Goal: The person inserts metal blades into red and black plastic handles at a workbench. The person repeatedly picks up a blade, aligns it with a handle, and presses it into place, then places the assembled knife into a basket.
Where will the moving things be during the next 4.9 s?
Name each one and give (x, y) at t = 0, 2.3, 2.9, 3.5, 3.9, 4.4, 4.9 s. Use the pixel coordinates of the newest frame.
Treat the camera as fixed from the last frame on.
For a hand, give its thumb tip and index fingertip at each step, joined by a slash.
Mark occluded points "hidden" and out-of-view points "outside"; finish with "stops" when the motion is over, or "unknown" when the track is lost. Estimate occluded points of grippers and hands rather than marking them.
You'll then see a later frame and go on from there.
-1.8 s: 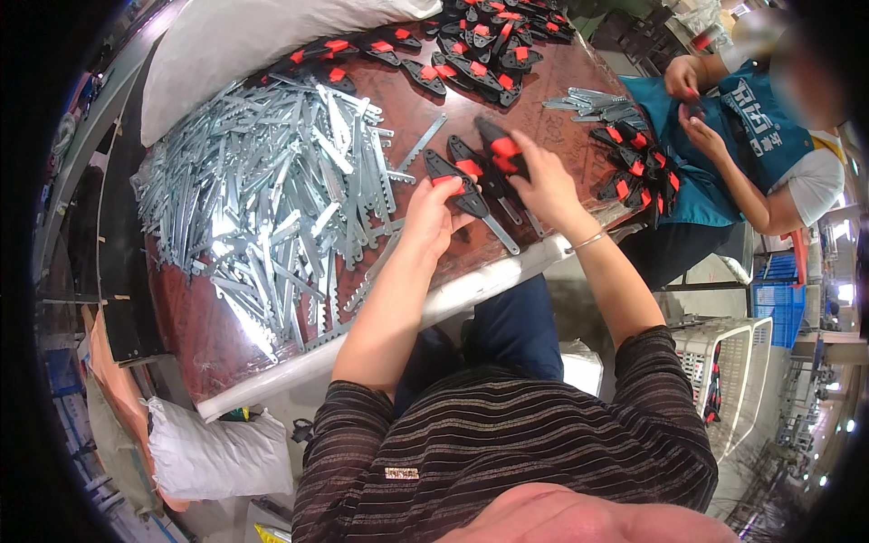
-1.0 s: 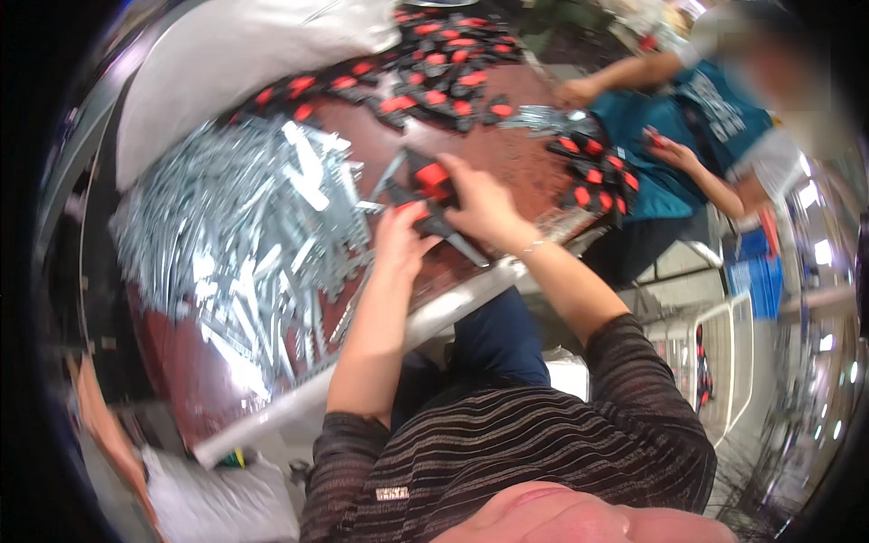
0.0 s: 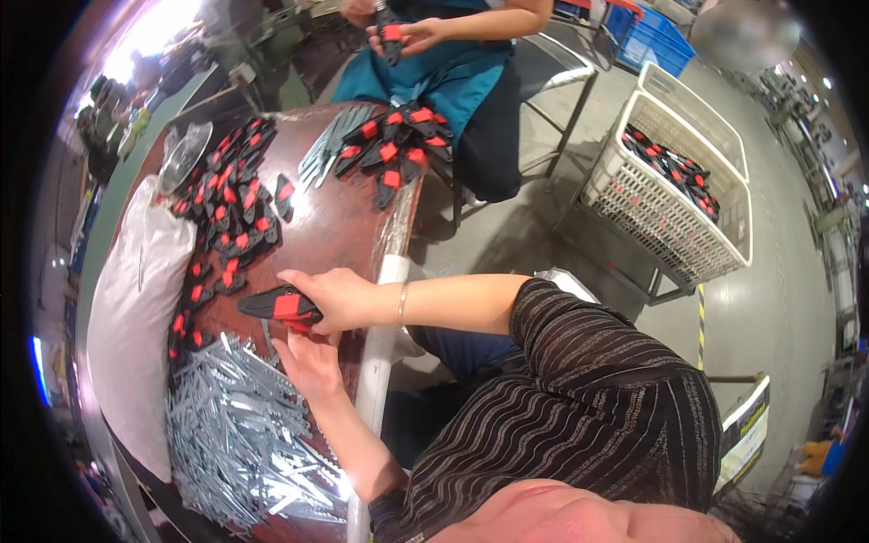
serrated metal blade: hidden (308, 343) (343, 278) (354, 263) (318, 286) (335, 326) hidden
red and black plastic handle: hidden hidden (249, 251) (260, 324) (311, 358) (327, 379) (343, 391)
left hand: (271, 340)/(293, 304) (273, 396)/(261, 383) (263, 264)/(247, 240) (235, 334)/(261, 296) (279, 347)/(323, 331) (302, 363)/(347, 362) (321, 361)/(355, 365)
right hand: (321, 331)/(284, 274) (326, 325)/(321, 319) (354, 281)/(346, 277) (351, 242)/(347, 252) (329, 289)/(325, 289) (350, 311)/(330, 310) (380, 338)/(340, 346)

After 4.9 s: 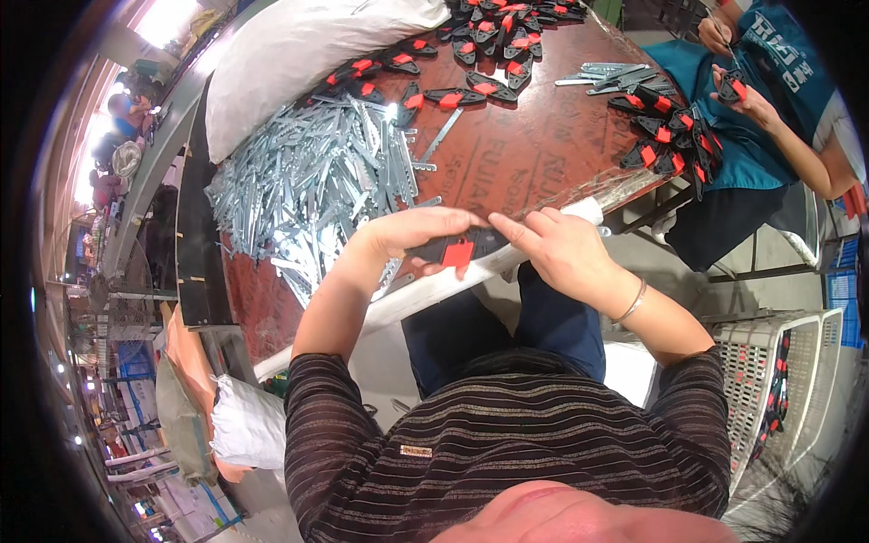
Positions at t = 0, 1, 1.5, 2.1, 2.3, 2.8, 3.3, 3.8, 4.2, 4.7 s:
red and black plastic handle: (458, 247) (498, 174) (556, 110) hidden hidden hidden hidden hidden hidden hidden
large bunch of red and black knives: (668, 136) (668, 136) (668, 136) (644, 140) (637, 139) (640, 140) (642, 137) (619, 130) (593, 131) (546, 130)
left hand: (471, 209)/(485, 239) (476, 164)/(495, 148) (572, 103)/(574, 106) (648, 114)/(636, 98) (633, 108)/(623, 102) (636, 107)/(607, 93) (652, 107)/(605, 83) (617, 113)/(589, 90) (596, 109)/(586, 103) (541, 103)/(535, 100)
right hand: (533, 246)/(501, 217) (534, 215)/(548, 207) (709, 132)/(722, 136) (664, 137)/(682, 127) (639, 128)/(666, 117) (674, 151)/(684, 151) (660, 133)/(687, 135) (626, 130)/(670, 118) (599, 129)/(647, 118) (550, 132)/(596, 104)

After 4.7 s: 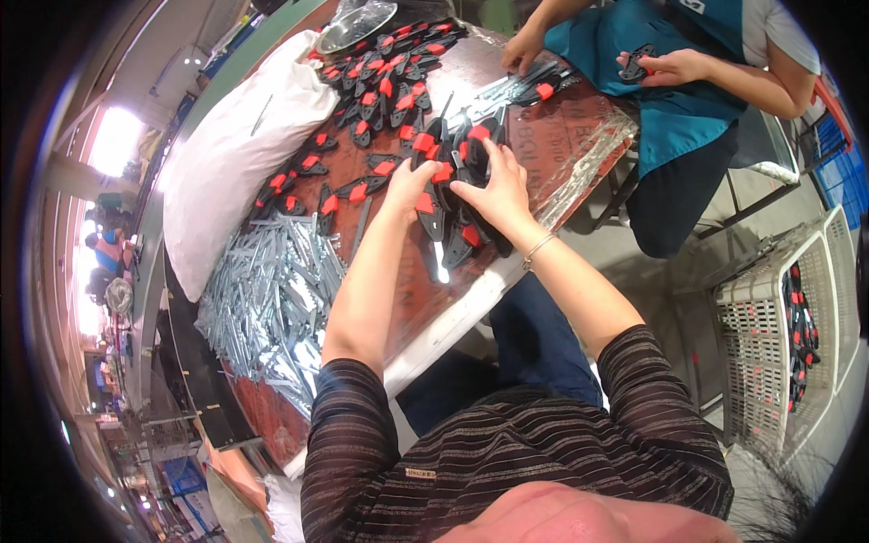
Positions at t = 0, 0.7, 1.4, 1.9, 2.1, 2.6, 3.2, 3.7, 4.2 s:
large bunch of red and black knives: (454, 187) (392, 265) (392, 253) (368, 248) (370, 248) (464, 293) (558, 296) (704, 289) hidden
bunch of red and black knives: hidden (496, 158) (510, 167) (749, 305) (797, 295) hidden hidden hidden hidden
bunch of red and black knives: hidden hidden hidden hidden hidden hidden hidden (615, 320) (389, 207)
left hand: (439, 162)/(436, 158) (375, 260)/(390, 248) (380, 258)/(394, 247) (355, 253)/(375, 240) (353, 257)/(372, 244) (455, 283)/(472, 261) (512, 287)/(520, 270) (603, 342)/(609, 337) (431, 230)/(402, 213)
right hand: (456, 190)/(494, 137) (478, 196)/(487, 152) (489, 163)/(488, 144) (756, 293)/(749, 290) (813, 299)/(806, 299) (512, 307)/(510, 258) (553, 306)/(562, 281) (711, 287)/(710, 274) (772, 263)/(776, 258)

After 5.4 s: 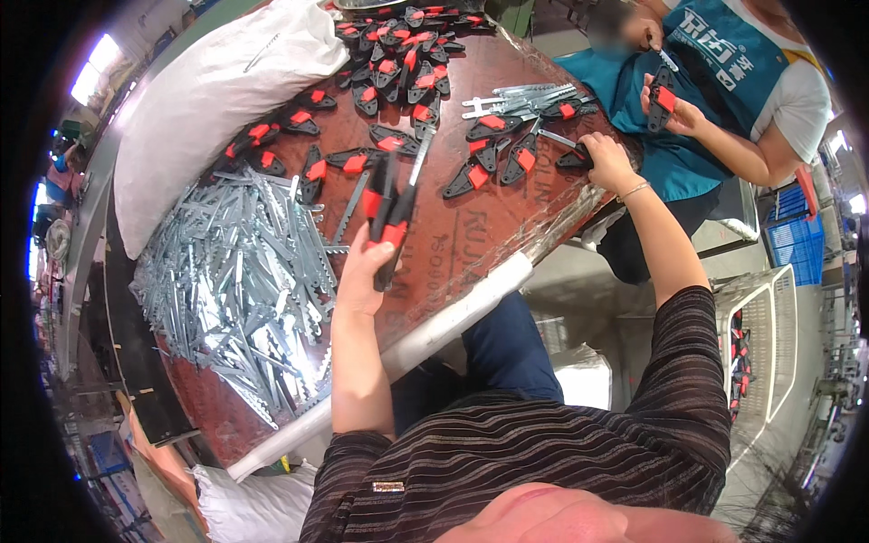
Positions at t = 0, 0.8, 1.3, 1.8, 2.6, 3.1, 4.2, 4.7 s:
bunch of red and black knives: (388, 213) (369, 219) (365, 218) (363, 209) (349, 217) (481, 279) hidden hidden
bunch of red and black knives: (576, 156) (483, 161) (465, 174) (462, 198) (684, 330) hidden hidden hidden
red and black knife: hidden hidden hidden hidden (604, 165) (604, 165) (604, 165) (588, 157)
left hand: (390, 245)/(391, 221) (365, 233)/(375, 212) (357, 230)/(374, 217) (358, 222)/(375, 212) (334, 219)/(358, 211) (460, 296)/(492, 275) (477, 260)/(483, 243) (421, 237)/(421, 223)
right hand: (595, 167)/(582, 142) (491, 137)/(459, 130) (487, 175)/(457, 155) (477, 189)/(455, 182) (684, 334)/(691, 315) (617, 346)/(653, 281) (713, 322)/(712, 315) (590, 157)/(611, 148)

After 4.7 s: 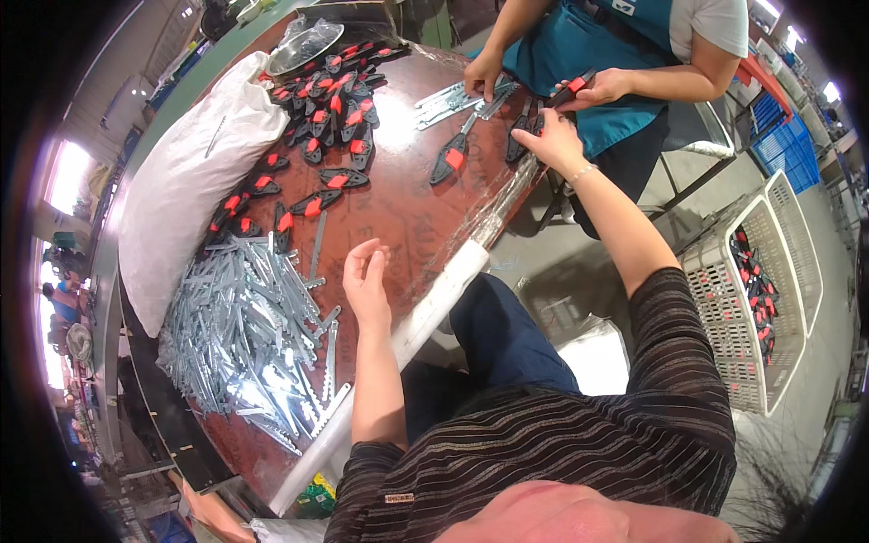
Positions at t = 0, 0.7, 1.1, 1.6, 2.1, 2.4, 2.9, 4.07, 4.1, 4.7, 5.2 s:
red and black knife: (523, 133) (530, 134) (534, 134) (523, 117) (454, 139) (455, 176) (699, 290) hidden hidden hidden hidden
red and black knife: (451, 159) (451, 159) (451, 159) (451, 159) (440, 146) (440, 178) (696, 290) hidden hidden hidden hidden
serrated metal blade: hidden hidden hidden hidden hidden hidden hidden (328, 322) (331, 323) (358, 297) (451, 250)
left hand: (380, 252)/(377, 240) (406, 251)/(405, 238) (414, 253)/(414, 239) (416, 254)/(416, 239) (418, 249)/(417, 235) (410, 252)/(411, 240) (392, 260)/(391, 245) (316, 369)/(311, 357) (315, 367)/(310, 354) (301, 221)/(282, 219) (268, 243)/(287, 211)
right hand: (524, 132)/(544, 117) (540, 136)/(546, 122) (530, 127)/(555, 109) (511, 122)/(535, 109) (450, 161)/(465, 134) (455, 197)/(462, 170) (705, 277)/(700, 273) (348, 304)/(343, 298) (349, 304)/(344, 297) (389, 285)/(384, 278) (491, 262)/(489, 259)

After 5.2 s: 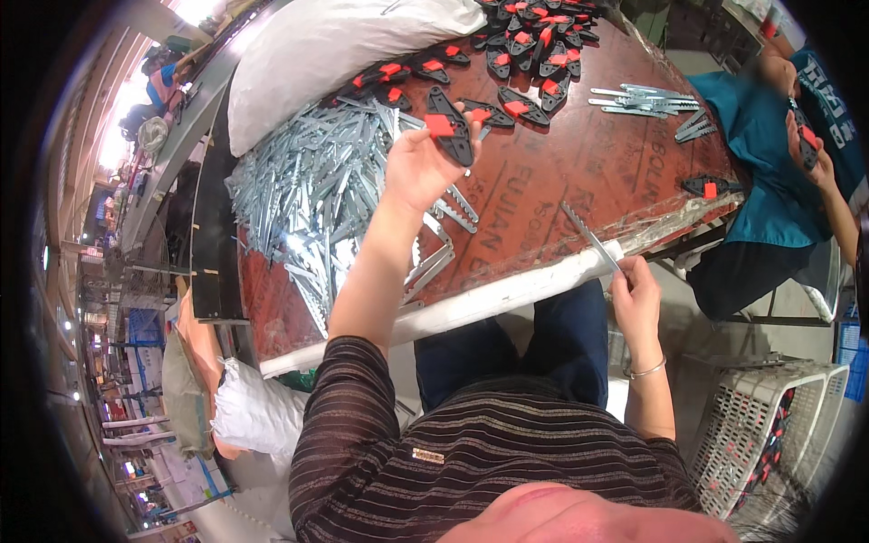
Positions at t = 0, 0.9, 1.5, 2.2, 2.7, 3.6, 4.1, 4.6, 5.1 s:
serrated metal blade: (592, 238) (547, 285) (543, 283) (558, 271) (578, 240) (620, 232) stops
red and black plastic handle: (448, 128) (487, 197) (498, 198) (529, 209) (555, 180) (639, 187) stops
serrated metal blade: hidden hidden hidden hidden hidden (462, 193) (527, 223) (530, 216) (556, 202)
red and black plastic handle: (486, 114) (486, 114) (486, 114) (486, 114) (486, 114) (486, 114) (486, 114) (493, 107) (494, 171)
left hand: (424, 125)/(458, 106) (458, 183)/(488, 165) (467, 184)/(497, 164) (493, 190)/(538, 178) (486, 181)/(512, 171) (472, 220)/(482, 212) (501, 163)/(504, 144) (491, 122)/(492, 97) (494, 190)/(499, 146)
right hand: (618, 271)/(617, 267) (576, 335)/(556, 322) (564, 326)/(545, 312) (564, 288)/(548, 268) (587, 258)/(579, 241) (485, 242)/(488, 236) (546, 253)/(551, 255) (548, 245)/(551, 245) (581, 239)/(566, 243)

